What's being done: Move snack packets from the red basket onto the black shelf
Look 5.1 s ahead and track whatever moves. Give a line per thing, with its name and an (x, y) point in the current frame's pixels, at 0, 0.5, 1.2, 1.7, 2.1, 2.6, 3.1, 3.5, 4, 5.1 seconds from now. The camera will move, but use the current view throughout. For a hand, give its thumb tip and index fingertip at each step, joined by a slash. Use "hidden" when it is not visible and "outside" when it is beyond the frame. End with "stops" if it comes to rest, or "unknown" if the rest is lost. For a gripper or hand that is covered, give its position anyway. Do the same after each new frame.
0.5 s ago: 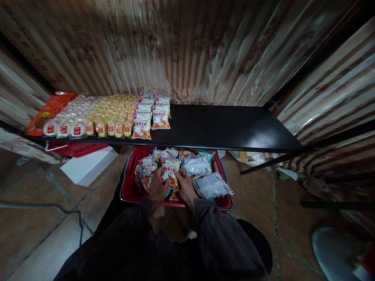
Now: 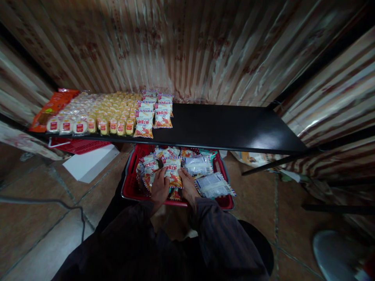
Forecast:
left hand: (166, 177)/(167, 168) (164, 178)/(165, 170) (169, 175)/(165, 169) (170, 173)/(166, 170) (168, 171)/(168, 166) (168, 170)/(168, 166) (169, 170)/(167, 167) (169, 170)/(168, 166) (169, 173)/(167, 165) (166, 168)/(166, 167)

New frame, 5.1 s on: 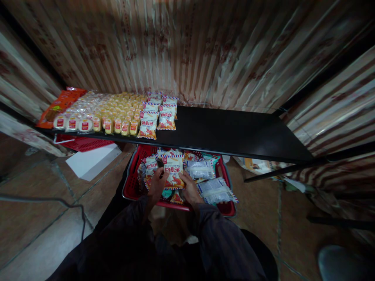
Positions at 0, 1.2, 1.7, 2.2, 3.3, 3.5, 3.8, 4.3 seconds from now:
white and orange snack packet with striped edges: (173, 171) (173, 173) (173, 173) (173, 172) (172, 164) (172, 164) (170, 159) (171, 147)
left hand: (168, 170)/(168, 169) (163, 164)/(166, 169) (171, 172)/(171, 174) (169, 171)/(169, 172) (166, 166)/(167, 162) (168, 167)/(167, 162) (166, 162)/(166, 158) (167, 150)/(166, 148)
right hand: (178, 174)/(176, 170) (177, 173)/(175, 172) (177, 173)/(174, 174) (177, 172)/(175, 172) (174, 168)/(174, 164) (174, 167)/(174, 163) (175, 162)/(174, 158) (175, 151)/(175, 148)

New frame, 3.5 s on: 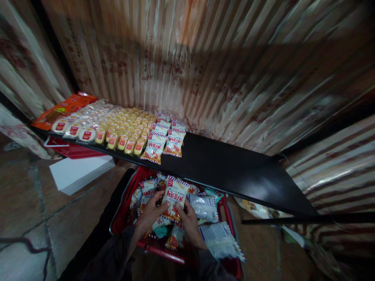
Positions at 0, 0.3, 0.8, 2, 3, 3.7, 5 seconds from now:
white and orange snack packet with striped edges: (175, 198) (173, 192) (176, 178) (179, 159) (179, 151) (177, 150) (174, 151)
left hand: (171, 203)/(168, 193) (170, 196)/(169, 189) (171, 181)/(169, 176) (169, 166)/(170, 159) (170, 166)/(171, 157) (171, 166)/(173, 158) (167, 180)/(173, 172)
right hand: (177, 203)/(176, 196) (179, 199)/(177, 191) (180, 184)/(179, 179) (181, 163)/(181, 161) (182, 156)/(180, 155) (180, 155)/(181, 150) (181, 162)/(185, 157)

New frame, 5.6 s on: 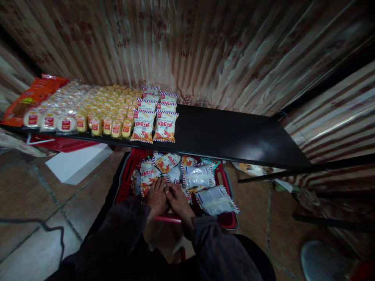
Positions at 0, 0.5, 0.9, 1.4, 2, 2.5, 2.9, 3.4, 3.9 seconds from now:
white and orange snack packet with striped edges: (162, 187) (165, 188) (167, 187) (172, 199) (171, 197) (171, 196) (172, 197) (172, 199) (170, 200)
left hand: (167, 204)/(169, 186) (159, 195)/(164, 180) (165, 187)/(165, 174) (169, 181)/(172, 180) (173, 183)/(168, 179) (167, 178)/(167, 179) unknown
right hand: (168, 193)/(165, 185) (173, 187)/(171, 181) (172, 185)/(171, 180) (175, 184)/(171, 183) (174, 186)/(172, 178) (175, 185)/(172, 179) (176, 184)/(172, 180) (176, 183)/(172, 180) (174, 186)/(172, 180)

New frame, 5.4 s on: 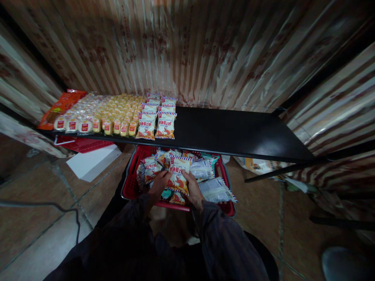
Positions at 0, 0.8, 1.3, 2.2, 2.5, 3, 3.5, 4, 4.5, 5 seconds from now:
left hand: (172, 172)/(175, 174) (170, 169)/(170, 170) (167, 169)/(167, 170) (168, 171)/(168, 168) (169, 172)/(168, 169) (172, 171)/(171, 169) (170, 173)/(168, 170) (172, 171)/(168, 168) (170, 174)/(169, 168) (174, 174)/(171, 168)

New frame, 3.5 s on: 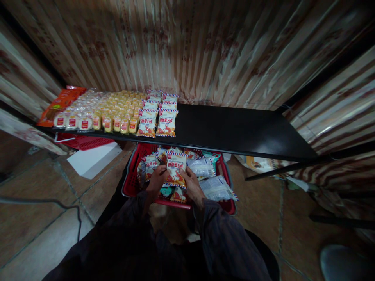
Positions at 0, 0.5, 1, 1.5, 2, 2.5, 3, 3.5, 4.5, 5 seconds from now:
white and orange snack packet with striped edges: (176, 169) (176, 168) (176, 167) (178, 165) (181, 164) (179, 163) (182, 155) (190, 149) (195, 146) (199, 143)
left hand: (171, 171)/(169, 168) (173, 169)/(169, 167) (171, 172)/(170, 166) (175, 172)/(172, 166) (178, 170)/(175, 164) (181, 165)/(178, 161) (177, 156)/(176, 153) (182, 148)/(184, 147) (186, 152)/(192, 141) (189, 149)/(195, 139)
right hand: (180, 169)/(178, 166) (180, 170)/(179, 165) (180, 171)/(180, 164) (181, 172)/(182, 162) (184, 173)/(186, 162) (182, 171)/(184, 158) (181, 163)/(186, 153) (192, 153)/(193, 147) (199, 150)/(200, 148) (199, 150)/(201, 147)

